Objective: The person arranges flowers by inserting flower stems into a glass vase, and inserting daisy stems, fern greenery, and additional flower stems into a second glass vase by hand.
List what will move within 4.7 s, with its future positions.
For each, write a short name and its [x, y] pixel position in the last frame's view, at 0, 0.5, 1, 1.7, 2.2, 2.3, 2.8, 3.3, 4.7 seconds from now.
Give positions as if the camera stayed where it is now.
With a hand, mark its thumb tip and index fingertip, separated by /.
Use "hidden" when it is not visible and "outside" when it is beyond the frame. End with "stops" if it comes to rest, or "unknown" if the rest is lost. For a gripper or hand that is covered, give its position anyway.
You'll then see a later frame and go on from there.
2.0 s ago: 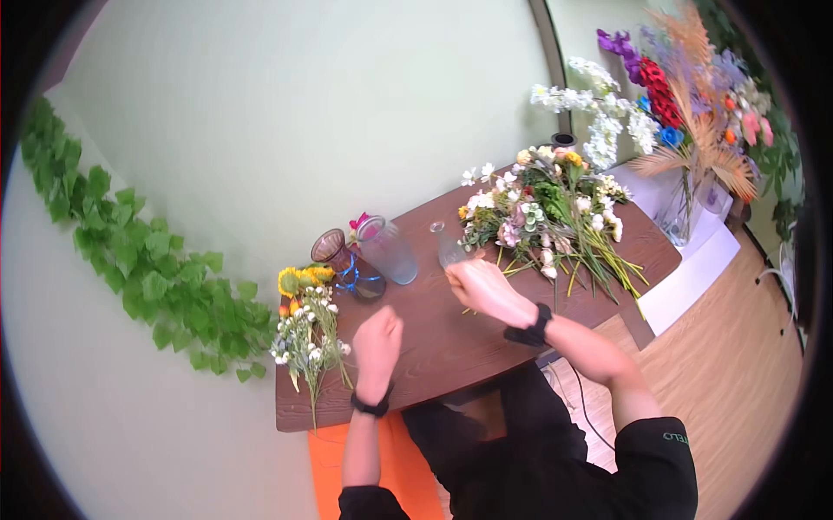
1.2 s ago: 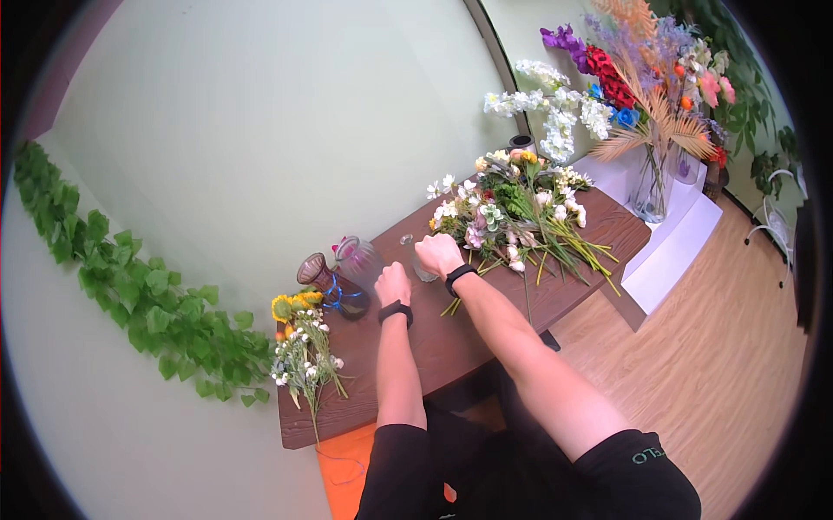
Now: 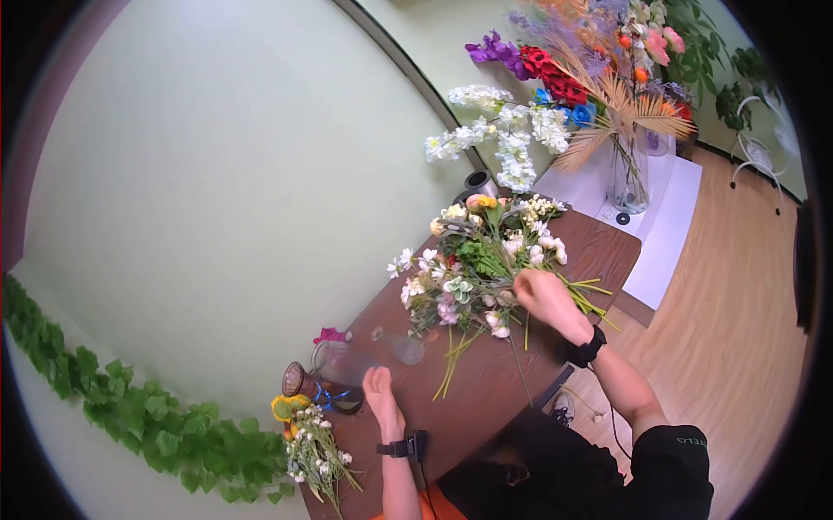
peach rose bouquet: [462, 214] [465, 216] [422, 219] [339, 231] [364, 259] [365, 275] [344, 321] [332, 333] [332, 333]
yellow flower stem: [487, 203] [487, 203] [487, 203] [487, 203] [487, 203] [487, 203] [487, 203] [487, 203] [393, 219]
left hand: [385, 371]/[371, 367] [402, 340]/[379, 332] [399, 333]/[395, 330] [400, 334]/[393, 329] [400, 336]/[396, 332] [400, 335]/[396, 330] [395, 338]/[391, 332] [402, 339]/[404, 337] [392, 332]/[394, 322]
right hand: [521, 289]/[521, 287] [506, 267]/[512, 261] [450, 244]/[451, 248] [346, 299]/[348, 292] [374, 311]/[377, 287] [398, 318]/[405, 302] [378, 331]/[366, 321] [462, 249]/[468, 243] [366, 318]/[368, 315]

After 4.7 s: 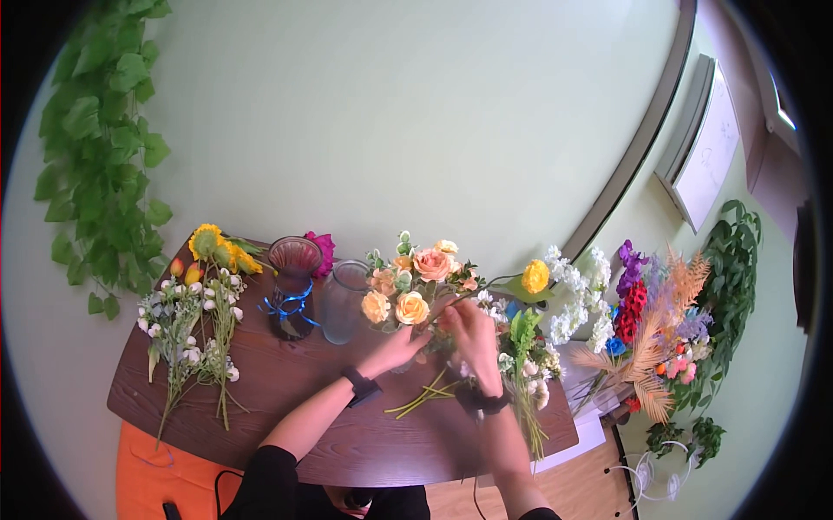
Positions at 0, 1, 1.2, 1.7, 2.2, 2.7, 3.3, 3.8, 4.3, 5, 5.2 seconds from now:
yellow flower stem: [535, 277] [443, 290] stops
right hand: [451, 309]/[449, 307] [426, 322]/[430, 314] [432, 324]/[440, 321] [461, 396]/[461, 383] [447, 399]/[447, 391] [463, 371]/[459, 374] [508, 311]/[508, 309] [455, 318]/[459, 311] [467, 318]/[471, 309] [460, 313]/[466, 305] [461, 313]/[466, 308]

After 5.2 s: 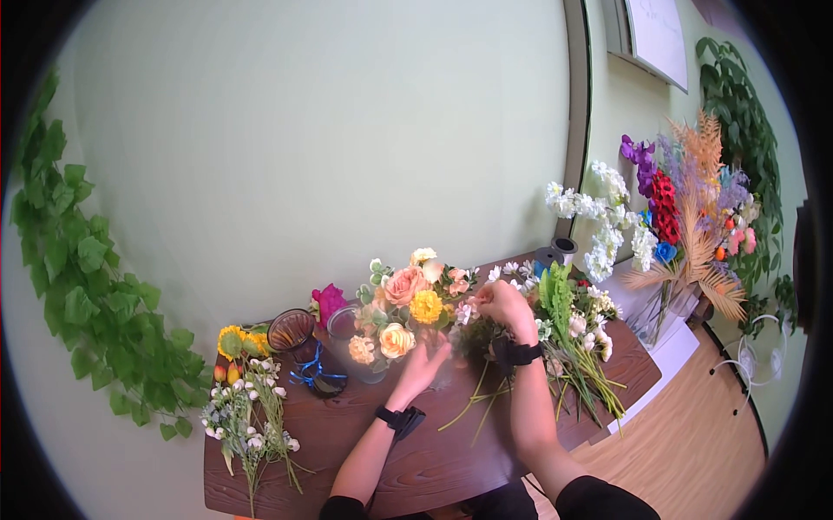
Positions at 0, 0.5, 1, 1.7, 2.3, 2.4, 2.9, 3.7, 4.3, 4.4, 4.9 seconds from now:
white daisy stem: [510, 273] [510, 273] [510, 273] [510, 273] [510, 273] [510, 273] [497, 264] [483, 301] [549, 236] [572, 241] [674, 386]
right hand: [476, 305]/[481, 296] [471, 306]/[479, 301] [467, 302]/[479, 301] [447, 328]/[450, 320] [451, 319]/[449, 312] [456, 310]/[456, 303] [485, 274]/[482, 270] [501, 315]/[499, 306] [583, 255]/[578, 241] [616, 263]/[615, 247] [694, 375]/[710, 356]

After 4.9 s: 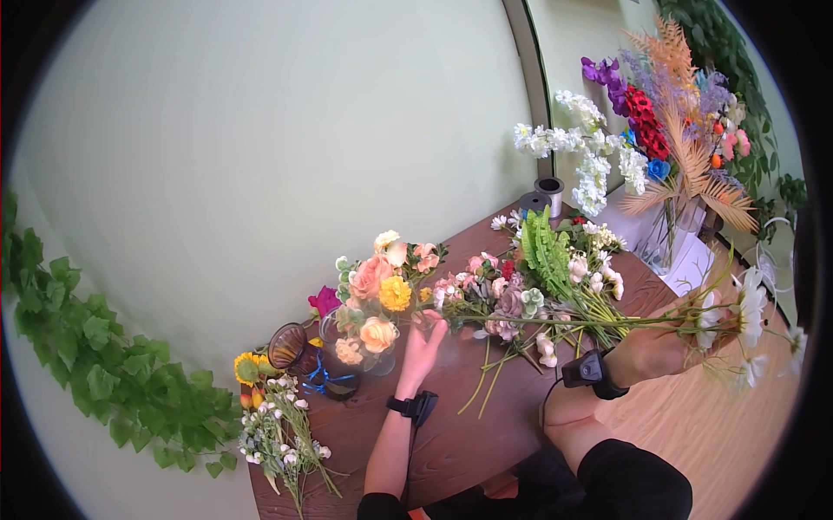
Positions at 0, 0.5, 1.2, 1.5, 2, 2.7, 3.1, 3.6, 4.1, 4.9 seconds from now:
white daisy stem: [696, 318] [671, 245] [653, 236] [652, 229] [559, 138] [519, 142] [527, 150] [526, 160] [517, 206] [517, 206]
left hand: [443, 322]/[439, 316] [447, 325]/[439, 315] [458, 336]/[450, 314] [458, 334]/[455, 324] [458, 331]/[457, 330] [458, 330]/[458, 334] [458, 331]/[458, 333] [459, 331]/[459, 333] stops
right hand: [713, 314]/[728, 288] [678, 274]/[686, 251] [664, 276]/[671, 256] [661, 249]/[670, 235] [547, 195]/[572, 159] [485, 248]/[494, 261] [472, 265]/[473, 263] [465, 265]/[467, 261] [439, 299]/[442, 286] [430, 304]/[437, 294]

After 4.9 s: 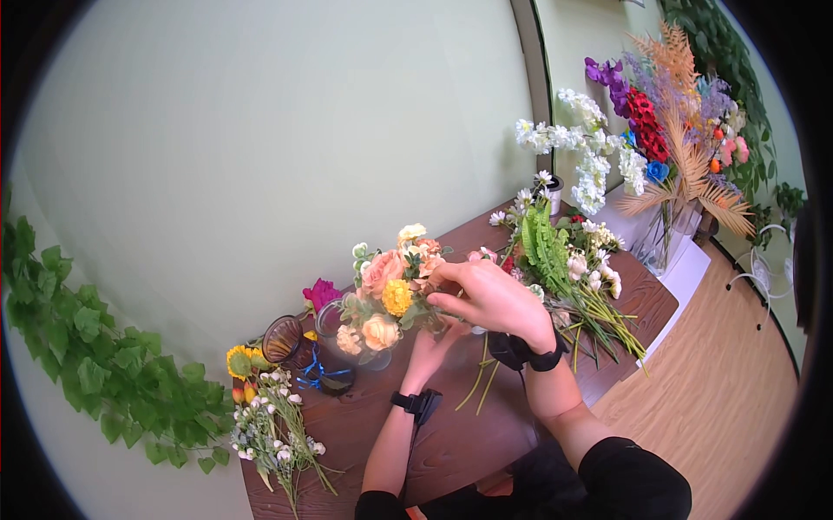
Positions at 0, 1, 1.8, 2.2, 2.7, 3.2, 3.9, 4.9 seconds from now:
green fern sprig: [544, 247] [544, 247] [539, 243] [537, 242] [531, 232] [523, 227] [504, 243] [497, 252]
right hand: [434, 298]/[441, 288] [444, 291]/[452, 279] [501, 236]/[505, 238] [543, 242]/[550, 235] [535, 244]/[542, 241] [534, 231]/[537, 234] [467, 288]/[472, 273] [497, 278]/[498, 260]

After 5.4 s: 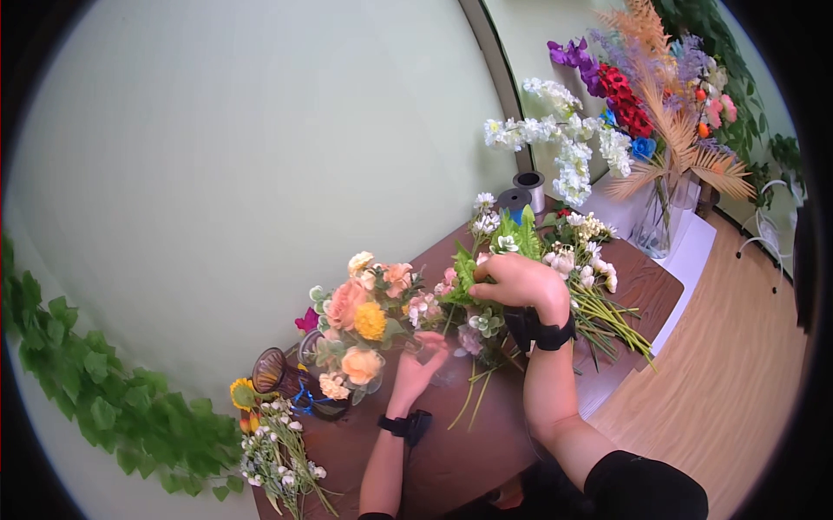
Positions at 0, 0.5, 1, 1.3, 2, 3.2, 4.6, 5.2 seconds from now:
green fern sprig: [491, 257] [509, 258] [495, 286] [495, 286] [495, 286] [495, 286] [509, 285] [495, 243]
mauve and pink mixed bouquet: [474, 328] [474, 328] [474, 328] [474, 328] [474, 328] [474, 328] [475, 330] [453, 287]
right hand: [475, 292]/[483, 285] [462, 290]/[463, 276] [470, 259]/[469, 251] [475, 236]/[473, 233] [517, 267]/[523, 256] [567, 291]/[566, 287] [588, 318]/[588, 308] [570, 270]/[568, 258]

